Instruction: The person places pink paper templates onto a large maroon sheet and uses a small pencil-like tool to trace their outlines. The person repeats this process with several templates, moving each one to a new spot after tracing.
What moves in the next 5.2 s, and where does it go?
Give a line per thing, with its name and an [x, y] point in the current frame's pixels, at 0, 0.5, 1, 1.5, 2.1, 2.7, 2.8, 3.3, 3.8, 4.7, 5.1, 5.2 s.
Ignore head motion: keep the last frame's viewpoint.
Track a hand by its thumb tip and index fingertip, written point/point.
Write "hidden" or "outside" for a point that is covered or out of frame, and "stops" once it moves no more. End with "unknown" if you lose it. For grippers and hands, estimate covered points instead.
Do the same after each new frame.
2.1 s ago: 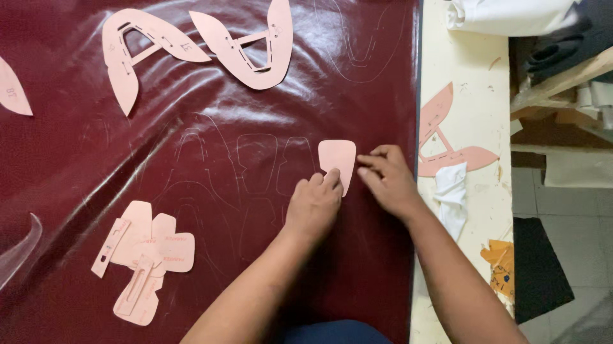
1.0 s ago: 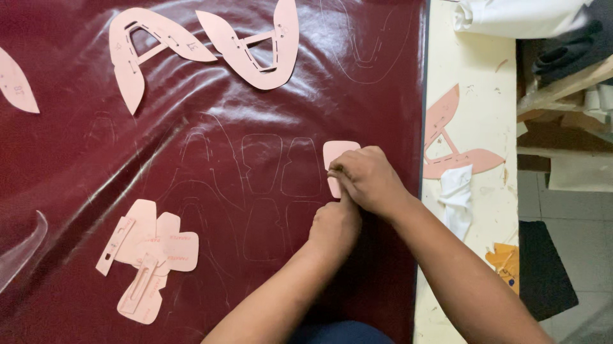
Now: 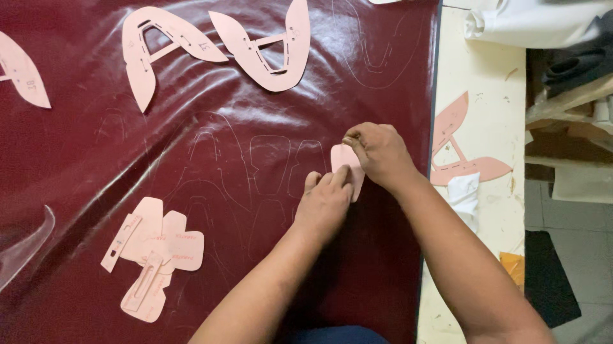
small pink notched paper template: [348, 167] [351, 171] [350, 172] [351, 172] [350, 173] [389, 173] stops
thin gold tracing pen: [347, 140] [373, 169] [362, 202] [352, 202] [371, 150] [390, 173] [393, 177] [408, 195] stops
left hand: [345, 197]/[346, 193] [336, 192]/[346, 190] [333, 190]/[346, 190] [333, 190]/[346, 190] [339, 197]/[341, 185] [349, 192]/[345, 170] [358, 201]/[358, 180] [364, 201]/[364, 186] stops
right hand: [346, 139]/[348, 137] [374, 169]/[377, 166] [363, 204]/[366, 201] [354, 203]/[355, 200] [363, 162]/[368, 148] [409, 199]/[404, 189] [409, 208]/[401, 195] [402, 203]/[402, 185] stops

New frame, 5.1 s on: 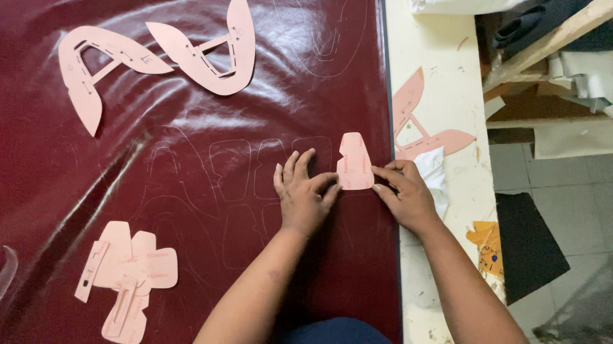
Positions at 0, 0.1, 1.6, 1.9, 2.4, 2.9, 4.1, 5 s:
small pink notched paper template: [354, 163] [355, 163] [349, 159] [348, 158] [357, 157] [359, 162] [358, 163] [351, 196]
thin gold tracing pen: [380, 180] [380, 179] [354, 149] [347, 141] [365, 131] [385, 181] [378, 143] [378, 193]
left hand: [339, 188]/[336, 179] [337, 190]/[339, 179] [363, 194]/[366, 178] [362, 192]/[366, 180] [359, 194]/[362, 186] [342, 182]/[351, 179] [338, 181]/[348, 175] [348, 225]/[350, 217]
right hand: [375, 189]/[373, 169] [375, 189]/[373, 171] [354, 151]/[353, 151] [347, 140]/[346, 139] [366, 128]/[367, 128] [387, 182]/[387, 178] [384, 146]/[381, 142] [371, 201]/[373, 186]

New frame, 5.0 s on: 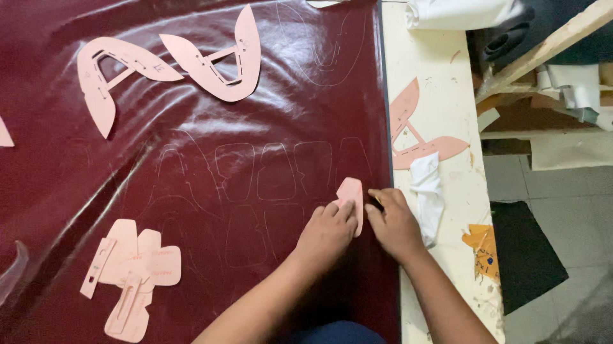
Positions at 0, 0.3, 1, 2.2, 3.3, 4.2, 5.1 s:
small pink notched paper template: [351, 202] [298, 248] [252, 250] [207, 264] [212, 264] [212, 264] [205, 259]
thin gold tracing pen: [376, 199] [372, 237] [379, 235] [359, 255] [292, 268] hidden [403, 248]
left hand: [348, 230]/[349, 222] [286, 283]/[293, 264] [264, 277]/[237, 247] [200, 271]/[191, 261] [201, 269]/[196, 256] [201, 268]/[195, 257] [195, 264]/[188, 254]
right hand: [370, 206]/[371, 192] [368, 240]/[364, 227] [385, 225]/[368, 232] [353, 265]/[344, 255] [303, 278]/[289, 260] [380, 218]/[372, 214] [406, 233]/[388, 235]

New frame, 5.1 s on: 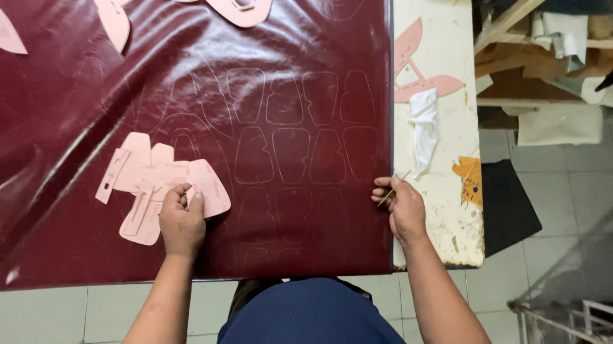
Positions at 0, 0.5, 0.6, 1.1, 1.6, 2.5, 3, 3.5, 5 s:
small pink notched paper template: [209, 188] [209, 188] [208, 190] [264, 189] [347, 173] [371, 71] [353, 62] [357, 70] [358, 68]
thin gold tracing pen: [393, 190] [389, 190] [387, 194] [381, 183] [370, 156] [399, 81] [404, 68] [382, 96] [389, 95]
left hand: [199, 190]/[192, 183] [200, 190]/[190, 182] [200, 191]/[191, 183] [247, 196]/[251, 184] [335, 164]/[341, 150] [303, 91]/[296, 64] [353, 80]/[342, 55] [340, 87]/[339, 68] [340, 87]/[340, 69]
right hand: [397, 176]/[380, 179] [390, 179]/[374, 184] [388, 182]/[372, 186] [374, 187]/[364, 175] [358, 163]/[353, 160] [387, 83]/[392, 80] [403, 64]/[393, 65] [374, 101]/[372, 88] [381, 99]/[378, 86]

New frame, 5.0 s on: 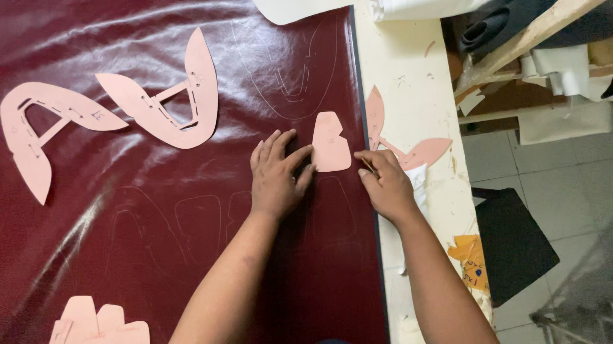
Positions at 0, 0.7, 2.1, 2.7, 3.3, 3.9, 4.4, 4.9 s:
thin gold tracing pen: [370, 166] [366, 170] [360, 155] [361, 148] [361, 152] stops
left hand: [313, 167]/[310, 147] [311, 167]/[309, 147] [326, 175]/[318, 143] [328, 162]/[315, 126] stops
right hand: [362, 172]/[357, 156] [360, 174]/[350, 159] [354, 163]/[352, 146] [354, 151]/[351, 136] [355, 156]/[346, 140] stops

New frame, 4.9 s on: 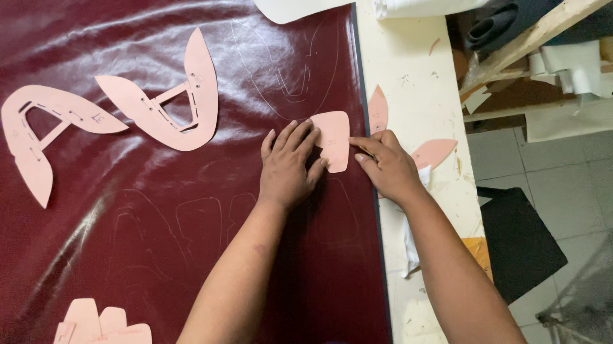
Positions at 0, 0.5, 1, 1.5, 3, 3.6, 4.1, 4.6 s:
thin gold tracing pen: [367, 152] [365, 153] [365, 154] [362, 156] [328, 140] [315, 116] [342, 106] [359, 148]
left hand: [325, 161]/[315, 128] [325, 160]/[322, 136] [325, 159]/[324, 136] [332, 169]/[338, 161] [349, 187]/[343, 167] [345, 176]/[343, 155] [333, 176]/[341, 158] [326, 165]/[341, 159]
right hand: [357, 158]/[352, 141] [357, 159]/[351, 141] [357, 159]/[350, 142] [358, 161]/[351, 144] [324, 136]/[328, 138] [310, 110]/[315, 109] [339, 101]/[342, 104] [360, 145]/[362, 145]

